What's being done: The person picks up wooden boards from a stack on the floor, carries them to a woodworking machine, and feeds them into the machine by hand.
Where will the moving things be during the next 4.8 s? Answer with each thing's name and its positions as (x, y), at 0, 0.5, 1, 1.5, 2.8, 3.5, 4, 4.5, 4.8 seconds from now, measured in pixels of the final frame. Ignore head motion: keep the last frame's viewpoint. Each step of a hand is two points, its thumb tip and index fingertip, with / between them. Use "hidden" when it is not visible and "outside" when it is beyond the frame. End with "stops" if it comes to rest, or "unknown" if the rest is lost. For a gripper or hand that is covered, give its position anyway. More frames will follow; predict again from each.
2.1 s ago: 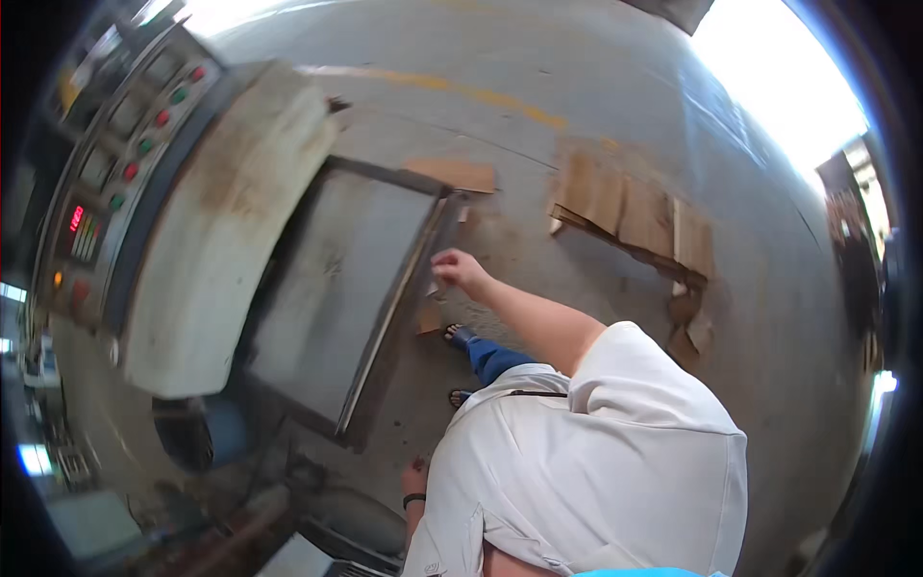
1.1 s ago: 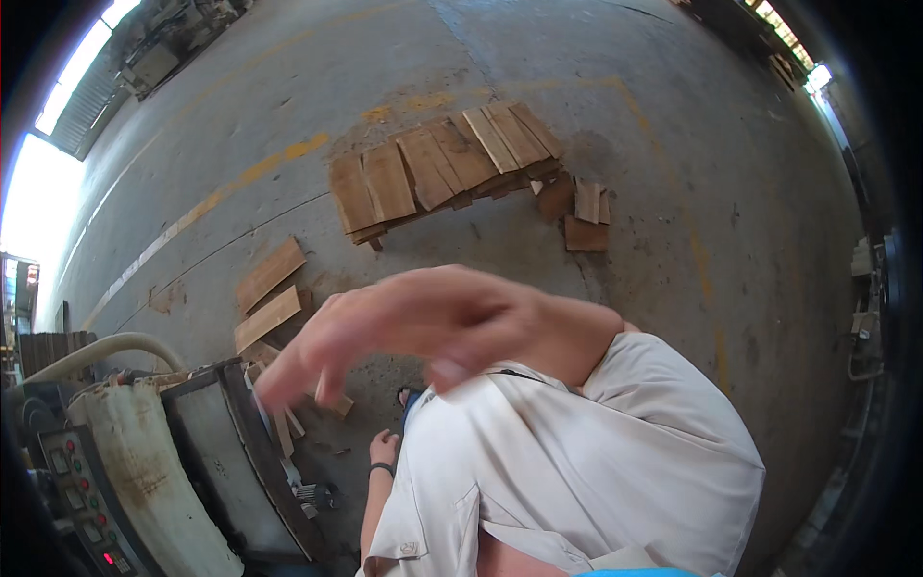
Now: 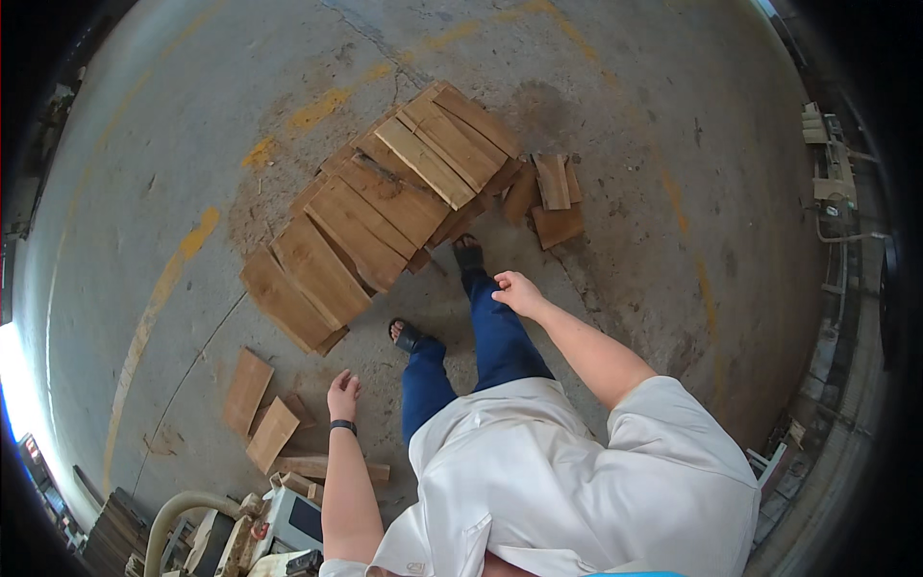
narrow pale board: (424, 163) (424, 163) (419, 165) (417, 171) (388, 183) (376, 466) (472, 520) (522, 551) outside
board with dark bark edge: (392, 195) (392, 195) (392, 195) (392, 195) (367, 200) (352, 451) (448, 516) (516, 552) outside
long board with pale stripe: (453, 141) (446, 147) (440, 151) (468, 127) (508, 169) (566, 300) (437, 259) (367, 414) (352, 532)
left hand: (356, 378)/(350, 371) (424, 270)/(415, 276) (446, 198)/(435, 208) (439, 201)/(420, 219) (381, 240)/(361, 238) (393, 480)/(377, 485) (496, 506)/(490, 518) (545, 526)/(550, 532) (526, 569)/(531, 571)
right hand: (494, 295)/(498, 277) (477, 194)/(486, 178) (470, 179)/(484, 161) (504, 143)/(515, 132) (530, 199)/(539, 192) (604, 334)/(609, 325) (486, 280)/(487, 260) (419, 420)/(408, 405) (398, 534)/(384, 525)

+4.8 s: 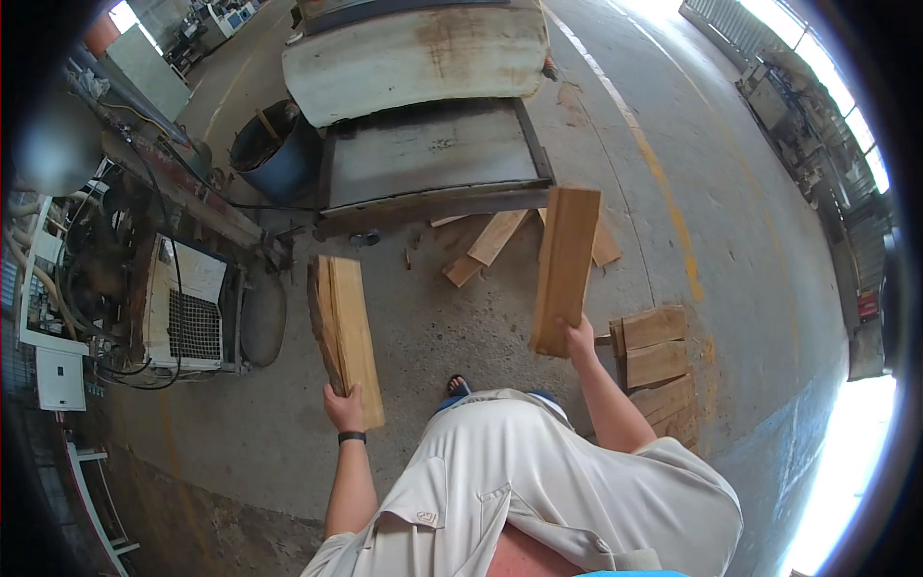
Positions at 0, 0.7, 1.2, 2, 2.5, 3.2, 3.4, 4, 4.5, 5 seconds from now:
narrow pale board: (353, 340) (369, 192) (376, 164) (403, 137) (385, 139) (389, 108) (389, 103) (392, 98) (385, 98) (385, 98)
board with dark bark edge: (323, 325) (347, 196) (358, 174) (365, 185) (366, 176) (371, 142) (371, 135) (372, 132) (370, 129) hidden
long board with pale stripe: (565, 271) (501, 177) (503, 169) stops
left hand: (356, 385)/(337, 383) (368, 236)/(360, 241) (376, 212)/(381, 217) (359, 228)/(344, 220) (369, 244)/(359, 206) (378, 192)/(378, 169) (377, 176)/(375, 156) (354, 220)/(351, 207) (340, 230)/(337, 218) (339, 242)/(337, 229)
right hand: (560, 319)/(565, 311) (504, 202)/(512, 199) (424, 214)/(429, 216) (434, 210)/(442, 196) (399, 223)/(406, 202) (392, 184)/(388, 166) (390, 170)/(389, 153) (388, 148)/(391, 134) (386, 140)/(397, 142) (407, 140)/(429, 127)

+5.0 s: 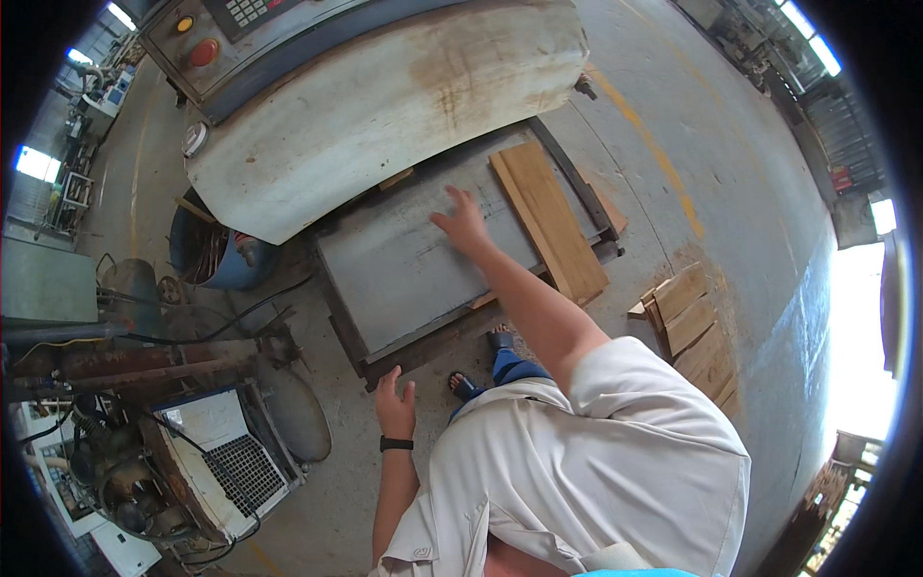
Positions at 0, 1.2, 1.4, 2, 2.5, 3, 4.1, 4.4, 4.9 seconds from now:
long board with pale stripe: (548, 221) (548, 221) (437, 276) (413, 263) (397, 264) (396, 253) (379, 218) (374, 211) (372, 196)
narrow brown board: hidden (547, 210) (542, 215) (447, 229) (439, 228) (436, 219) (415, 185) stops
left hand: (409, 385)/(398, 369) (438, 376)/(426, 355) (462, 364)/(438, 331) (440, 351)/(422, 307) outside outside (326, 425)/(344, 416) (365, 435)/(380, 435) (381, 445)/(388, 445)
right hand: (433, 219)/(452, 188) (544, 271)/(554, 246) (560, 268)/(568, 246) (474, 278)/(472, 252) (452, 336)/(442, 302) (444, 312)/(435, 277) (399, 237)/(395, 207) (392, 223)/(394, 201) (411, 198)/(422, 186)

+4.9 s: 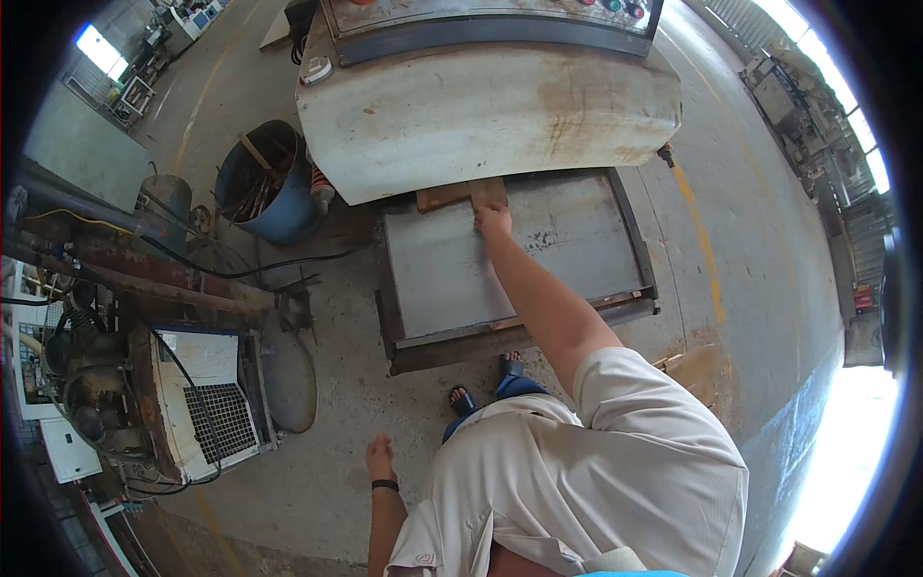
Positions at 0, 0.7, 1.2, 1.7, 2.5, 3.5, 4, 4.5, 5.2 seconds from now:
wide wavy-edged knotted board: (690, 368) (690, 368) (690, 368) (690, 368) (690, 368) (687, 358) (689, 368) (701, 364) (704, 383)
left hand: (378, 435)/(384, 437) (390, 447)/(390, 450) (392, 400)/(390, 399) (470, 410)/(465, 411) (586, 427)/(578, 422) (660, 361)/(658, 342) (663, 371)/(660, 366) (668, 387)/(664, 380) (665, 404)/(664, 395)
right hand: (479, 208)/(491, 200) (512, 218)/(516, 205) (567, 451)/(567, 450) (580, 499)/(585, 493) (607, 515)/(607, 513) (663, 413)/(665, 419) (670, 422)/(663, 423) (665, 412)/(660, 416) (666, 473)/(672, 484)

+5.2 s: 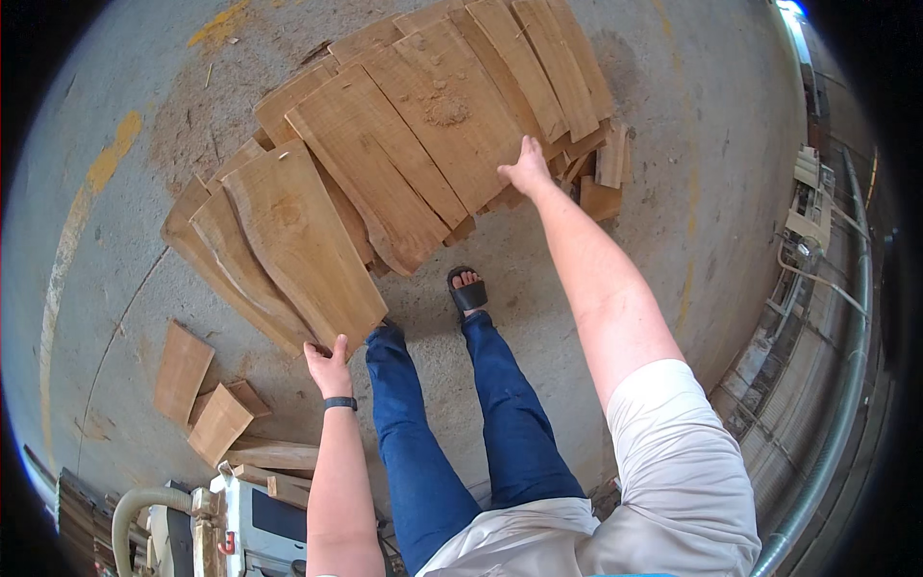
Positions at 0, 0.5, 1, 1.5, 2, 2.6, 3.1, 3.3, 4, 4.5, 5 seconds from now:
wide knotted board: (306, 245) (308, 248) (302, 252) (298, 254) (275, 273) (287, 456) outside outside outside outside outside
wide board with sawdust patch: (450, 115) (450, 120) (474, 146) (423, 173) (440, 172) (505, 252) (468, 446) (416, 556) outside outside outside
long reddish rough-edged board: (372, 166) (372, 166) (372, 166) (372, 166) (361, 151) (429, 237) (387, 422) (355, 522) outside outside outside
left hand: (343, 335)/(325, 337) (354, 333)/(333, 329) (336, 341)/(319, 337) (328, 343)/(312, 345) (308, 362)/(287, 360) (328, 487)/(321, 472) outside/(463, 569) outside outside outside outside
right hand: (500, 169)/(529, 134) (496, 164)/(525, 135) (525, 189)/(525, 180) (435, 239)/(444, 237) (490, 243)/(480, 228) (543, 275)/(535, 248) (551, 435)/(529, 394) (509, 544)/(477, 518) outside outside outside

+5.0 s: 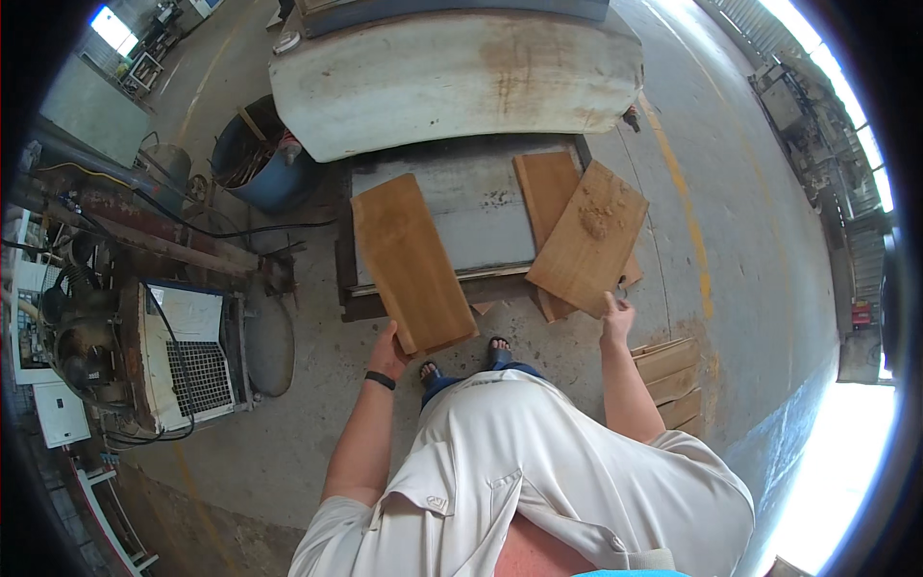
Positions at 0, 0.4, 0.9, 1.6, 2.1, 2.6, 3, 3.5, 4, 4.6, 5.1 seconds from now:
wide wavy-edged knotted board: hidden hidden (386, 282) (387, 254) (395, 243) (399, 242) (399, 235) (390, 213) (390, 191) (390, 179) (388, 168)
wide knotted board: (412, 264) (402, 267) (434, 246) (471, 234) (469, 229) (464, 228) (459, 215) (456, 195) (457, 175) (461, 159) (451, 161)
left hand: (393, 321)/(408, 317) (385, 324)/(403, 322) (367, 327)/(372, 322) (370, 301)/(361, 296) (387, 300)/(364, 284) (406, 320)/(370, 283) (404, 322)/(383, 278) (396, 280)/(381, 240) (388, 255)/(375, 223) (363, 317)/(351, 300) (352, 341)/(341, 325)
right hand: (608, 294)/(616, 296) (450, 311)/(459, 295) (479, 287)/(477, 272) (452, 296)/(452, 255) (452, 301)/(452, 262) (461, 319)/(459, 269) (458, 297)/(453, 249) (441, 268)/(432, 230) (427, 226)/(420, 195) (420, 196)/(419, 171) (425, 178)/(443, 174)

